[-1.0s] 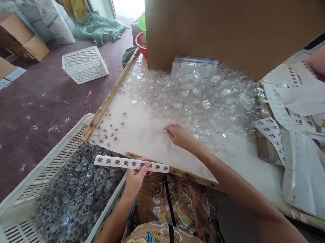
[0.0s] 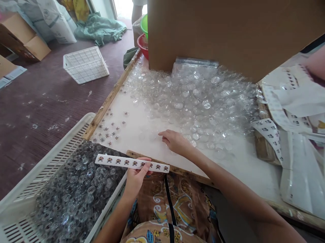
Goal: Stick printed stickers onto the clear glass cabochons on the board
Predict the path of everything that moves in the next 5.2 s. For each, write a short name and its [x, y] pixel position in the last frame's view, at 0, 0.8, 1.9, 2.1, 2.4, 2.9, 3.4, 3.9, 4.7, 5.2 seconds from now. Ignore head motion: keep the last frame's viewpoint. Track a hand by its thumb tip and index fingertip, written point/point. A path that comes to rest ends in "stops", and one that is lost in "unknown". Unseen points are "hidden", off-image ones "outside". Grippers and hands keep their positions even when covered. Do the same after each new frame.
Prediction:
white strip of printed stickers: [133, 164] [132, 165] [135, 164] [133, 164] [138, 160] [137, 191] [130, 171] [139, 160] [125, 165] [125, 165]
left hand: [150, 163]/[150, 160] [150, 164]/[150, 161] [152, 164]/[151, 161] [150, 163]/[150, 160] [150, 161]/[152, 158] [158, 173]/[160, 167] [153, 167]/[153, 160] [152, 159]/[148, 154] [148, 162]/[147, 157] [147, 162]/[146, 158]
right hand: [165, 138]/[159, 136] [170, 142]/[166, 143] [175, 150]/[172, 149] [170, 152]/[167, 147] [166, 161]/[163, 162] [172, 160]/[168, 163] [170, 163]/[168, 164] [165, 159]/[163, 160] [187, 147]/[188, 149] [176, 143]/[176, 144]

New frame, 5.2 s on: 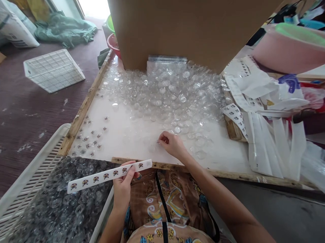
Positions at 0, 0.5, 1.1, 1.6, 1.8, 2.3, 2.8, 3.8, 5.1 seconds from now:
white strip of printed stickers: [110, 175] [113, 173] [115, 171] [112, 170] [112, 171] [118, 170] [116, 168] [119, 168] [122, 168]
left hand: [134, 167]/[133, 163] [135, 166]/[135, 162] [136, 165]/[137, 163] [132, 165]/[133, 163] [132, 166]/[133, 164] [129, 165]/[133, 162] [133, 164]/[132, 159] [131, 164]/[134, 167] [124, 165]/[133, 169]
right hand: [160, 141]/[160, 142] [166, 144]/[163, 141] [147, 167]/[143, 168] [153, 147]/[152, 148] [154, 148]/[152, 149] [141, 164]/[137, 163] [142, 157]/[138, 157] [147, 140]/[145, 141] [136, 136]/[137, 138]

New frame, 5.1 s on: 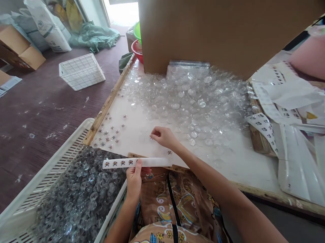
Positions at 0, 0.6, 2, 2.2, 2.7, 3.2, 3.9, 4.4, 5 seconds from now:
white strip of printed stickers: [138, 163] [138, 163] [142, 158] [143, 158] [146, 154] [147, 155] [152, 159] [151, 158] [156, 159]
left hand: [140, 160]/[147, 165] [143, 161]/[147, 157] [139, 155]/[143, 154] [139, 156]/[139, 149] [136, 157]/[138, 158] [138, 155]/[141, 159] [140, 158]/[143, 163] [141, 156]/[144, 164] [137, 156]/[141, 160]
right hand: [152, 135]/[153, 136] [152, 146]/[150, 139] [155, 134]/[153, 134] [157, 134]/[152, 129] [147, 152]/[142, 153] [147, 157]/[143, 157] [167, 129]/[167, 130] [165, 136]/[161, 130] [147, 157]/[145, 159]

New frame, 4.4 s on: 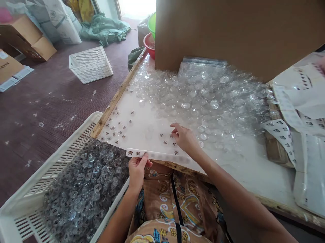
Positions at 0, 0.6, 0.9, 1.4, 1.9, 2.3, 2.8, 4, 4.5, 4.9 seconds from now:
white strip of printed stickers: [158, 156] [163, 157] [161, 156] [160, 156] [163, 156] [164, 155] [161, 157] [164, 156] stops
left hand: [147, 154]/[150, 161] [143, 153]/[147, 157] [145, 154]/[148, 160] [145, 153]/[148, 159] [143, 154]/[147, 158] [138, 151]/[147, 157] [136, 152]/[146, 160] [149, 156]/[149, 159] [149, 154]/[149, 159] [149, 153]/[150, 158]
right hand: [172, 135]/[169, 129] [154, 155]/[151, 157] [151, 133]/[153, 134] [149, 134]/[147, 135] [144, 151]/[143, 148] [146, 156]/[142, 155] [152, 123]/[154, 124] [144, 148]/[140, 149] [142, 139]/[141, 142] [159, 121]/[161, 123]

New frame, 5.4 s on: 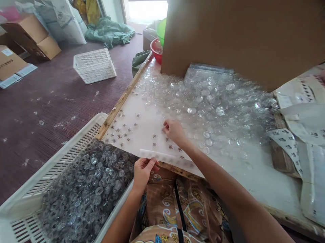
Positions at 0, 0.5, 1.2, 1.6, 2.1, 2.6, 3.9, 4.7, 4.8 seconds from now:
white strip of printed stickers: [170, 159] [182, 138] [256, 160] [260, 158] [270, 162] [264, 166] [212, 186] [193, 168] [190, 167]
clear glass cabochon with sticker: [195, 154] [195, 154] [195, 154] [195, 154] [175, 139] hidden hidden hidden hidden
left hand: [156, 158]/[157, 162] [163, 151]/[161, 144] [147, 144]/[150, 143] [192, 157]/[194, 152] [179, 148]/[175, 133] [137, 142]/[134, 132] [218, 178]/[214, 166] [238, 191]/[227, 188] [223, 178]/[220, 184]
right hand: [164, 129]/[163, 126] [194, 149]/[198, 156] [261, 174]/[250, 175] [267, 175]/[255, 176] [274, 179]/[259, 178] [267, 181]/[252, 177] [224, 201]/[229, 179] [241, 179]/[234, 178] [231, 182]/[227, 178]

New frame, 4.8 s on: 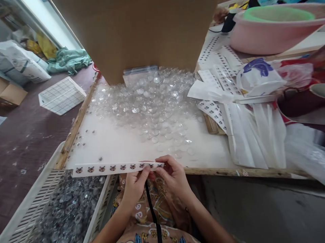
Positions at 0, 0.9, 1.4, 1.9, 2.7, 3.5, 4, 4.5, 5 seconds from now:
white strip of printed stickers: [120, 168] [120, 168] [123, 166] [120, 168] [137, 159] [118, 171] [117, 168] [120, 167] [116, 171]
left hand: [150, 166]/[154, 172] [147, 168]/[148, 173] [148, 166]/[149, 174] [145, 167]/[147, 174] [157, 169]/[158, 160] [143, 176]/[146, 174] [143, 171]/[144, 171] [145, 170]/[146, 170] [142, 172]/[143, 175]
right hand: [157, 167]/[156, 164] [172, 147]/[172, 148] [163, 147]/[161, 149] [160, 149]/[156, 145] [162, 141]/[160, 137] [164, 152]/[162, 148] [179, 154]/[175, 152] [176, 154]/[170, 152] [175, 158]/[172, 156]

